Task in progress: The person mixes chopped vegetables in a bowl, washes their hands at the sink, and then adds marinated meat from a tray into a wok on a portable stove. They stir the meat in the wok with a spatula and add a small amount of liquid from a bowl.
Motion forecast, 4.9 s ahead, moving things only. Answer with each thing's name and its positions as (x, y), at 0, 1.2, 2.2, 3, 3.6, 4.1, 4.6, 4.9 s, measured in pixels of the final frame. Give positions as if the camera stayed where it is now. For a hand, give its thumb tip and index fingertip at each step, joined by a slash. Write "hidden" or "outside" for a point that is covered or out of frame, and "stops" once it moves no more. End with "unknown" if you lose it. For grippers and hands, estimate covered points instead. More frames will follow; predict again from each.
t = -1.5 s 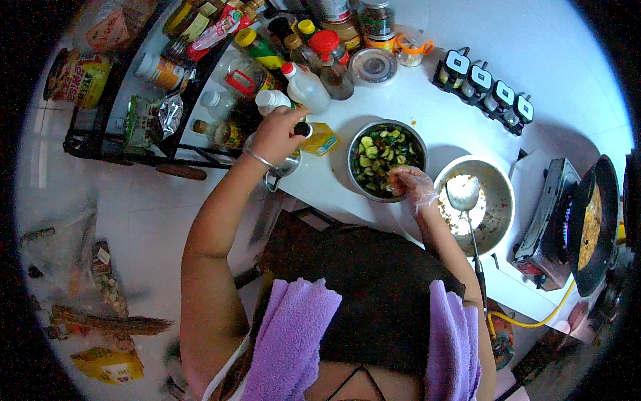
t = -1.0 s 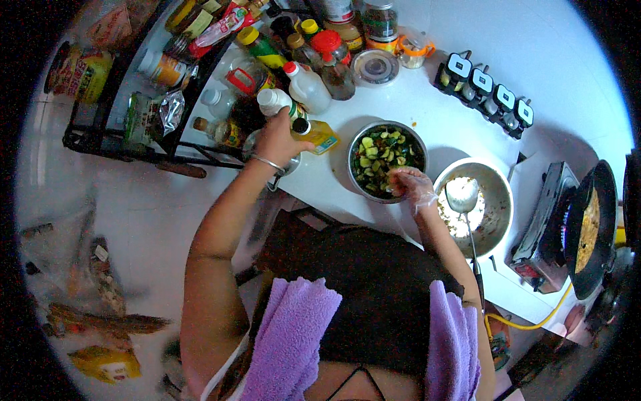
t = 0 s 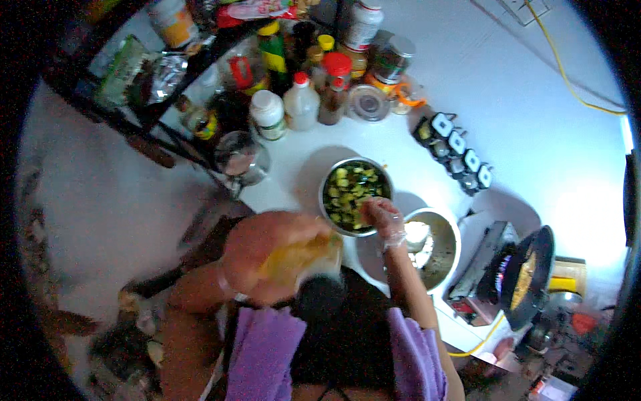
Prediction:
yellow oil bottle with black cap: (306, 266) (292, 269) (95, 152) hidden hidden hidden hidden hidden
left hand: (303, 275)/(318, 233) (290, 303)/(295, 290) (119, 141)/(74, 115) unknown
right hand: (370, 203)/(366, 201) (364, 206)/(358, 205) (377, 203)/(371, 201) (382, 205)/(377, 207) (370, 205)/(375, 195) (359, 198)/(357, 181) (354, 208)/(350, 188) (346, 206)/(360, 175)

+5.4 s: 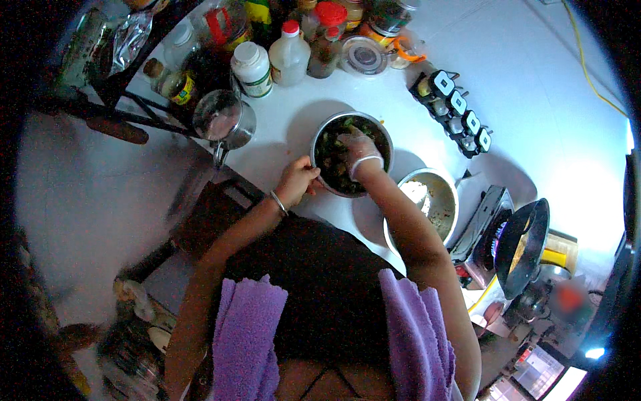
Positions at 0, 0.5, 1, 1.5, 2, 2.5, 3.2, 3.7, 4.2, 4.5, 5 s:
steel bowl of chopped cucumber: (352, 153) (351, 154) (350, 153) (347, 156) (341, 168) (343, 200) (426, 335) (412, 369) (395, 372) (384, 383) (370, 398)
left hand: (318, 169)/(320, 169) (318, 168)/(319, 168) (320, 173)/(322, 170) (315, 175)/(314, 173) (305, 181)/(306, 178) (299, 203)/(298, 201) (404, 324)/(406, 322) (408, 355)/(408, 354) (396, 354)/(396, 354) (388, 368)/(389, 369) (376, 387)/(376, 387)
right hand: (345, 159)/(342, 139) (355, 158)/(353, 133) (353, 172)/(347, 142) (334, 169)/(333, 145) (323, 188)/(323, 165) (324, 211)/(323, 181) (409, 339)/(413, 330) (402, 369)/(416, 365) (386, 367)/(394, 366) (372, 375)/(383, 372) (359, 397)/(369, 397)

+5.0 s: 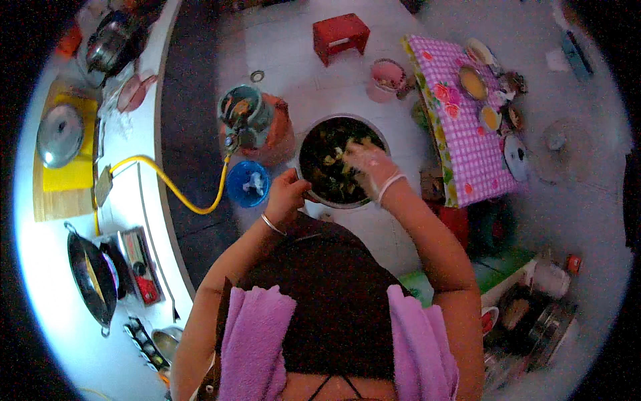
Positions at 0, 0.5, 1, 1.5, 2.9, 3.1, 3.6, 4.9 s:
steel bowl of chopped cucumber: (343, 161) (389, 99) (435, 82) (469, 74) (478, 39) (477, 38) (478, 35) (472, 33)
pinch of cucumber pieces: hidden hidden hidden hidden (478, 47) (484, 38) outside hidden
left hand: (309, 184)/(312, 177) (355, 106)/(358, 104) (408, 77)/(409, 76) (447, 66)/(447, 66) (461, 30)/(462, 31) (459, 28)/(459, 29) (458, 20)/(458, 23) (454, 24)/(455, 26)
right hand: (356, 176)/(345, 157) (375, 120)/(376, 91) (420, 83)/(425, 74) (460, 81)/(469, 68) (481, 44)/(482, 50) (490, 37)/(487, 42) (521, 5)/outside (470, 35)/(469, 30)

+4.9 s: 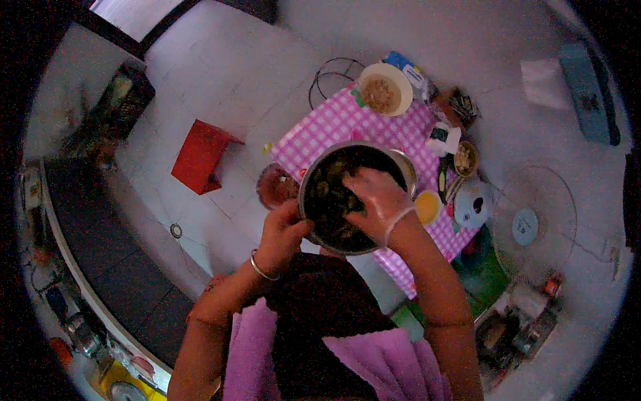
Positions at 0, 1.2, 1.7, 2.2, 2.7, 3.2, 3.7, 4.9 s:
steel bowl of chopped cucumber: (355, 197) (340, 198) (343, 207) (344, 202) (344, 204) (340, 203) (340, 210) (327, 192)
left hand: (309, 225)/(315, 213) (302, 220)/(304, 209) (304, 224)/(307, 213) (306, 225)/(309, 214) (305, 227)/(308, 217) (305, 225)/(309, 214) (308, 222)/(311, 215) (295, 214)/(298, 204)
right hand: (351, 212)/(346, 189) (356, 197)/(353, 164) (320, 221)/(311, 191) (341, 210)/(365, 169) (334, 211)/(329, 190) (331, 223)/(328, 204) (338, 233)/(324, 202) (325, 218)/(314, 202)

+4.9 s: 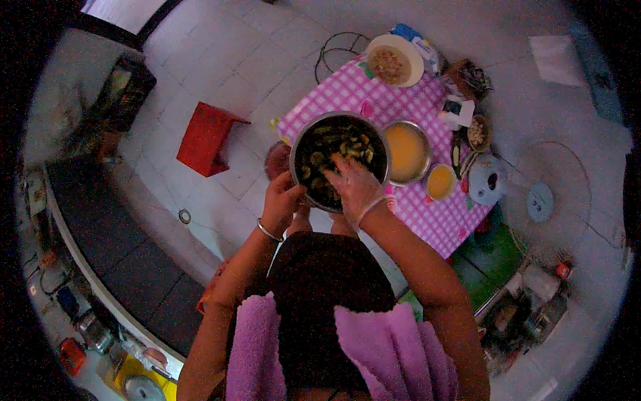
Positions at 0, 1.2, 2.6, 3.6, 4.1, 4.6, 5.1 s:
steel bowl of chopped cucumber: (340, 161) (327, 116) (319, 92) stops
left hand: (304, 187)/(306, 177) (302, 146)/(304, 141) (292, 186)/(290, 187) (330, 157)/(327, 146) (279, 150)/(276, 149) (267, 150)/(262, 152) (265, 192)/(263, 193)
right hand: (336, 191)/(324, 174) (341, 152)/(338, 143) (332, 131)/(324, 116) (328, 126)/(325, 122) (283, 158)/(281, 153) (306, 150)/(300, 146) (306, 141)/(295, 141)

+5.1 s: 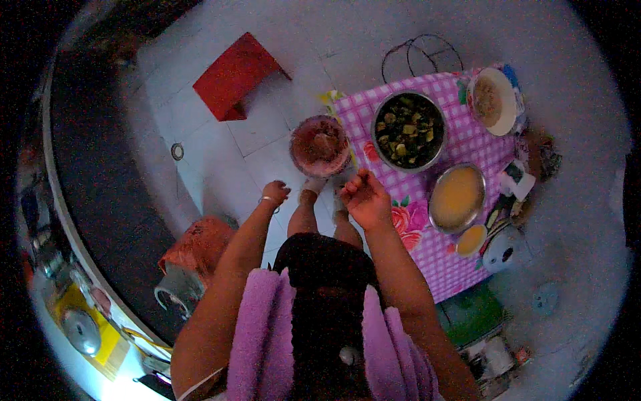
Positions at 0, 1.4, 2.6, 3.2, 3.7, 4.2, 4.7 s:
left hand: (288, 185)/(285, 184) (261, 302)/(261, 299) (95, 184)/(97, 185) (44, 157)/(46, 160) (34, 147)/(38, 146) (42, 141)/(45, 136) (43, 145)/(45, 143)
right hand: (373, 172)/(362, 167) (144, 210)/(154, 193) (37, 128)/(40, 131) (36, 161)/(32, 167) (35, 156)/(37, 158) unknown

